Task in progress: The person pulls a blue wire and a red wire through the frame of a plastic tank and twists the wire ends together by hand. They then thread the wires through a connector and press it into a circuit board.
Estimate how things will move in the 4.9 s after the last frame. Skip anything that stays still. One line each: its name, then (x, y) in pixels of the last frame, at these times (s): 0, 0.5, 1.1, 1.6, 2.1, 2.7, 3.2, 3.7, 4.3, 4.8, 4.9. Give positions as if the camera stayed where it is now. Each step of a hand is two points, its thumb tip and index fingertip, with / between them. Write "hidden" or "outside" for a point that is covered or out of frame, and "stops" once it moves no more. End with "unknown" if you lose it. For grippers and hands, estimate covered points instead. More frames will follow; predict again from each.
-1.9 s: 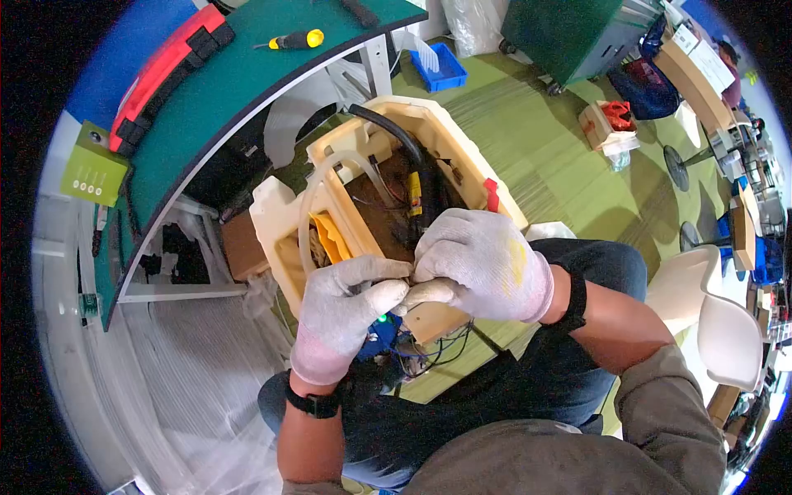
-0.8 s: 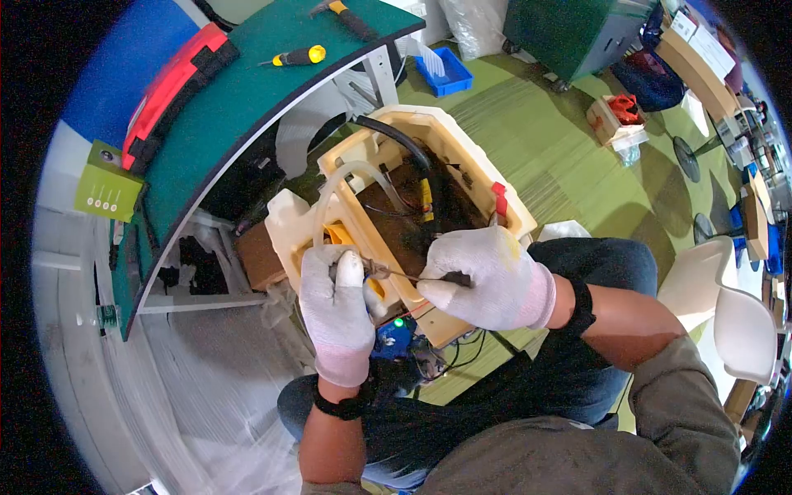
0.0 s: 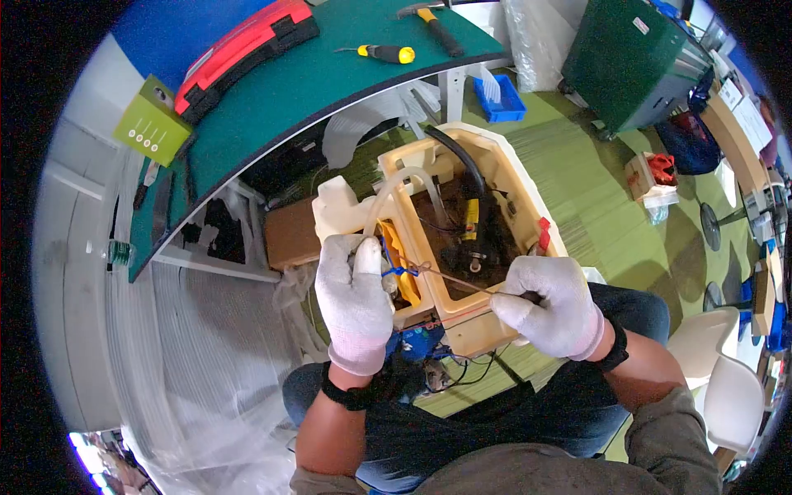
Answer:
blue wire: (396, 271) (412, 257) (463, 291) (478, 296) (466, 321) (478, 302) (421, 301) (415, 285) (438, 295) (419, 304) (421, 302)
brown wire: (452, 280) (447, 265) (482, 288) (498, 293) (491, 306) (477, 293) (452, 310) (459, 293) (522, 285) (536, 286) (532, 285)
left hand: (369, 241)/(375, 248) (394, 249)/(399, 246) (446, 283)/(444, 256) (467, 300)/(463, 286) (467, 311)/(454, 300) (450, 297)/(440, 293) (403, 258)/(413, 272) (378, 252)/(383, 268) (390, 275)/(358, 312) (347, 284)/(340, 333) (346, 281)/(338, 331)
right hand: (498, 303)/(512, 305) (472, 308)/(476, 301) (475, 305)/(481, 284) (483, 309)/(488, 288) (485, 320)/(494, 308) (498, 296)/(504, 292) (485, 361)/(513, 347) (508, 329)/(520, 337) (572, 252)/(574, 295) (593, 244)/(604, 287) (593, 241)/(607, 283)

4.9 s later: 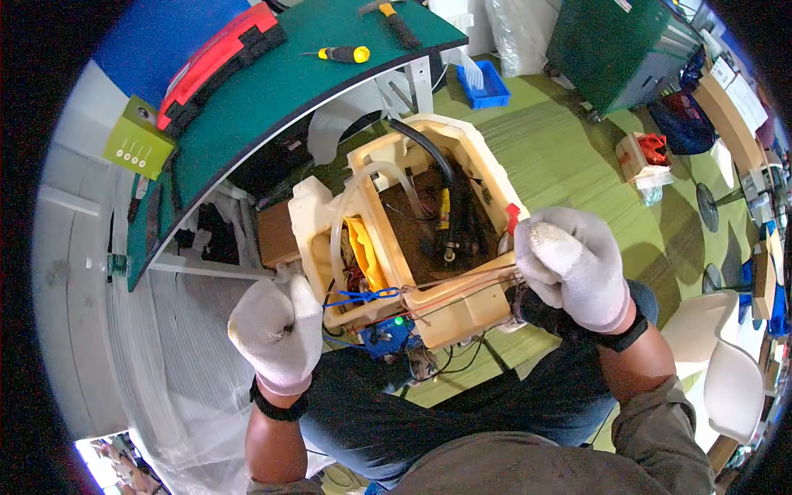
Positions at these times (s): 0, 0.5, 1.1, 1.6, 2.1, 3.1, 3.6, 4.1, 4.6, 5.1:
blue wire: (365, 296) (372, 303) (393, 287) (349, 378) (376, 405) (394, 418) (385, 273) (403, 188) (442, 253) (388, 289)
brown wire: (458, 278) (465, 279) (469, 264) (463, 392) (499, 413) (512, 396) (661, 211) (652, 274) (631, 306) (602, 302)
left hand: (295, 280)/(290, 325) (301, 295)/(293, 335) (339, 282)/(314, 322) (266, 351)/(262, 392) (289, 386)/(285, 419) (311, 404)/(303, 434) (194, 360)/(210, 376) (135, 351)/(111, 335) (119, 361)/(129, 362) (137, 360)/(143, 359)
right hand: (525, 230)/(547, 274) (540, 219)/(549, 264) (522, 204)/(525, 246) (546, 393)/(549, 389) (586, 412)/(574, 400) (591, 377)/(595, 370) (718, 210)/(725, 176) (756, 208)/(758, 182) (759, 251)/(761, 235) (759, 243)/(755, 244)

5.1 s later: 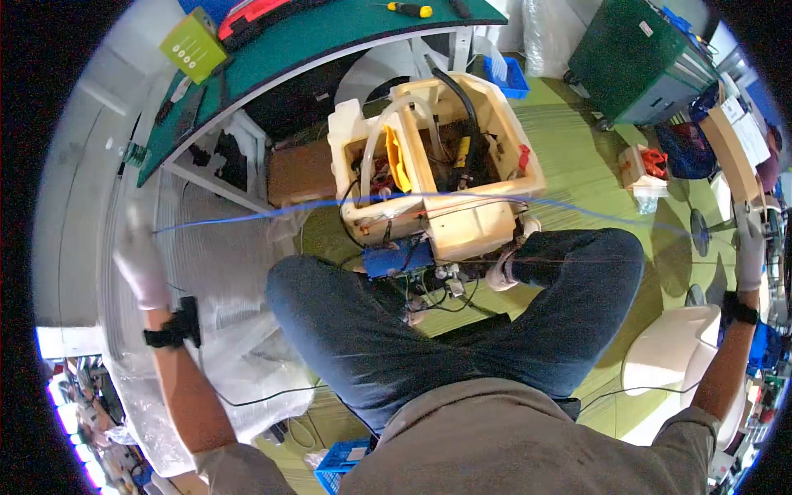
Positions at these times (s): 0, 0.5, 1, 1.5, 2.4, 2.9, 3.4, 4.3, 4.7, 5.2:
blue wire: (408, 196) (533, 265) (595, 260) (601, 268) (430, 280) (260, 226) (372, 245) (514, 151) (496, 132) (485, 251)
brown wire: (594, 261) (557, 269) (597, 288) (590, 293) (450, 321) (296, 235) (404, 248) (514, 155) (505, 182) (491, 262)
left hand: (141, 211)/(143, 221) (368, 270)/(358, 264) (438, 271)/(438, 265) (416, 272)/(416, 259) (283, 272)/(275, 270) (240, 266)/(240, 264) (379, 258)/(368, 248) (342, 183)/(347, 218) (410, 190)/(414, 229) (468, 271)/(454, 299)
right hand: (739, 218)/(736, 222) (718, 241)/(719, 259) (754, 289)/(749, 296) (734, 298)/(735, 291) (493, 307)/(488, 274) (391, 304)/(379, 236) (397, 296)/(380, 219) (694, 157)/(685, 176) (641, 194)/(646, 176) (498, 278)/(479, 242)

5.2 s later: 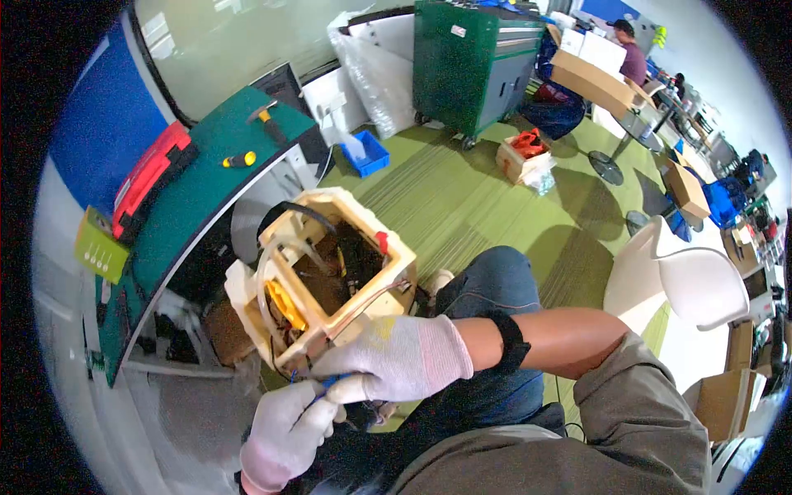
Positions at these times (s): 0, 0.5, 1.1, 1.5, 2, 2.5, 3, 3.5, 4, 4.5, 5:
blue wire: (332, 381) (364, 309) (413, 301) (402, 331) (376, 364) (363, 393) (354, 353) (375, 362) (388, 350) (384, 367) (390, 369)
brown wire: (340, 386) (358, 323) (370, 355) (393, 350) (358, 359) (362, 397) (343, 363) (367, 357) (381, 352) (380, 370) (382, 379)
left hand: (328, 399)/(336, 418) (283, 370)/(299, 389) (281, 374)/(294, 379) (313, 378)/(300, 337) (366, 367)/(375, 358) (323, 367)/(340, 358) (346, 377)/(347, 365) (377, 386)/(375, 378) (388, 393)/(387, 392) (383, 391)/(391, 395) (389, 387)/(398, 396)
right hand: (336, 404)/(325, 377) (441, 277)/(455, 277) (455, 276)/(466, 283) (437, 334)/(433, 323) (400, 379)/(402, 370) (412, 422)/(420, 416) (374, 386)/(373, 368) (373, 344)/(378, 353) (372, 361)/(374, 371) (379, 337)/(378, 344) (391, 342)/(395, 336)

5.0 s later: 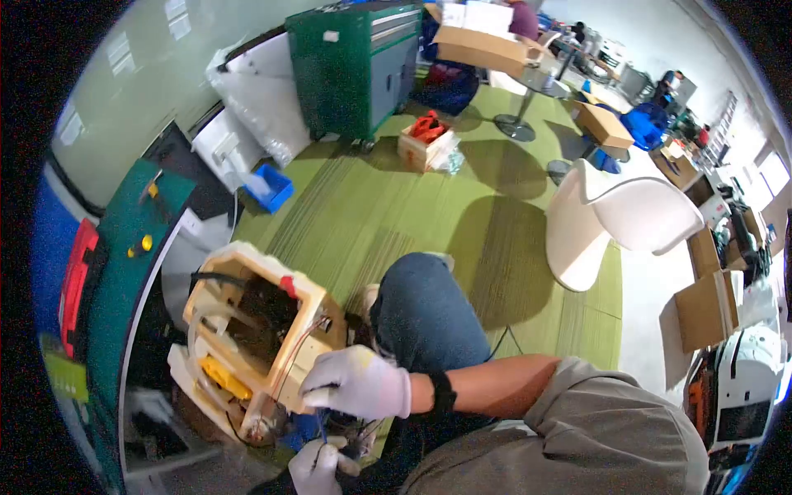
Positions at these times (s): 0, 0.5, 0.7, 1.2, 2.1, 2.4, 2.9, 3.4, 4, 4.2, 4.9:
blue wire: (322, 427) (326, 433) (338, 456) (322, 416) (326, 396) (336, 434) (323, 410) (323, 412) (325, 440) (325, 438) (325, 418)
brown wire: (318, 439) (391, 469) (389, 469) (363, 485) (376, 469) (325, 451) (354, 488) (355, 477) (360, 484) (357, 482) (363, 484)
left hand: (328, 446)/(343, 448) (326, 439)/(329, 430) (323, 439)/(330, 435) (318, 444)/(327, 438) (311, 449)/(320, 443) (327, 452)/(327, 446) (300, 459)/(302, 449) (294, 455)/(297, 451) (308, 449)/(315, 440) (303, 449)/(312, 440) (313, 455)/(320, 451)
right hand: (311, 403)/(315, 394) (310, 421)/(320, 417) (314, 432)/(315, 421) (318, 433)/(323, 423) (316, 417)/(317, 407) (332, 443)/(330, 435) (318, 418)/(314, 413) (317, 431)/(317, 420) (325, 449)/(320, 440) (325, 449)/(320, 440) (325, 436)/(323, 425)

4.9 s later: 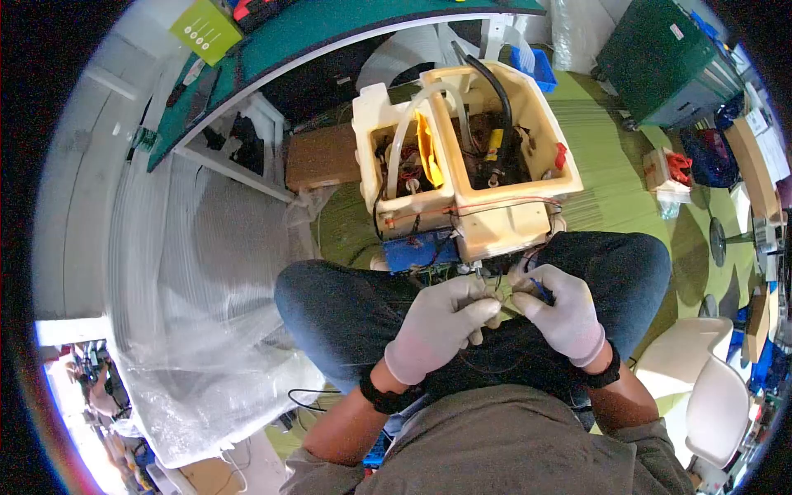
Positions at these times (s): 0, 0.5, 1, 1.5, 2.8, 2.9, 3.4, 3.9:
blue wire: (535, 285) (529, 297) (524, 298) hidden hidden hidden hidden (579, 312)
brown wire: (495, 371) (483, 365) (504, 362) (524, 329) (537, 360) (536, 366) (543, 372) (537, 365)
red wire: (495, 207) (495, 207) (495, 207) (495, 207) (487, 250) (480, 261) (579, 298) (671, 302)
left hand: (490, 303)/(491, 305) (489, 318)/(489, 316) (485, 299)/(486, 297) (512, 261)/(511, 259) (477, 296)/(481, 298) (476, 301)/(480, 303) (470, 300)/(473, 302) (459, 284)/(463, 283)
right hand: (515, 298)/(520, 287) (512, 305)/(516, 295) (518, 305)/(518, 297) (579, 253)/(576, 246) (556, 296)/(559, 285) (542, 325)/(543, 314) (654, 351)/(661, 344) (747, 345)/(751, 347)

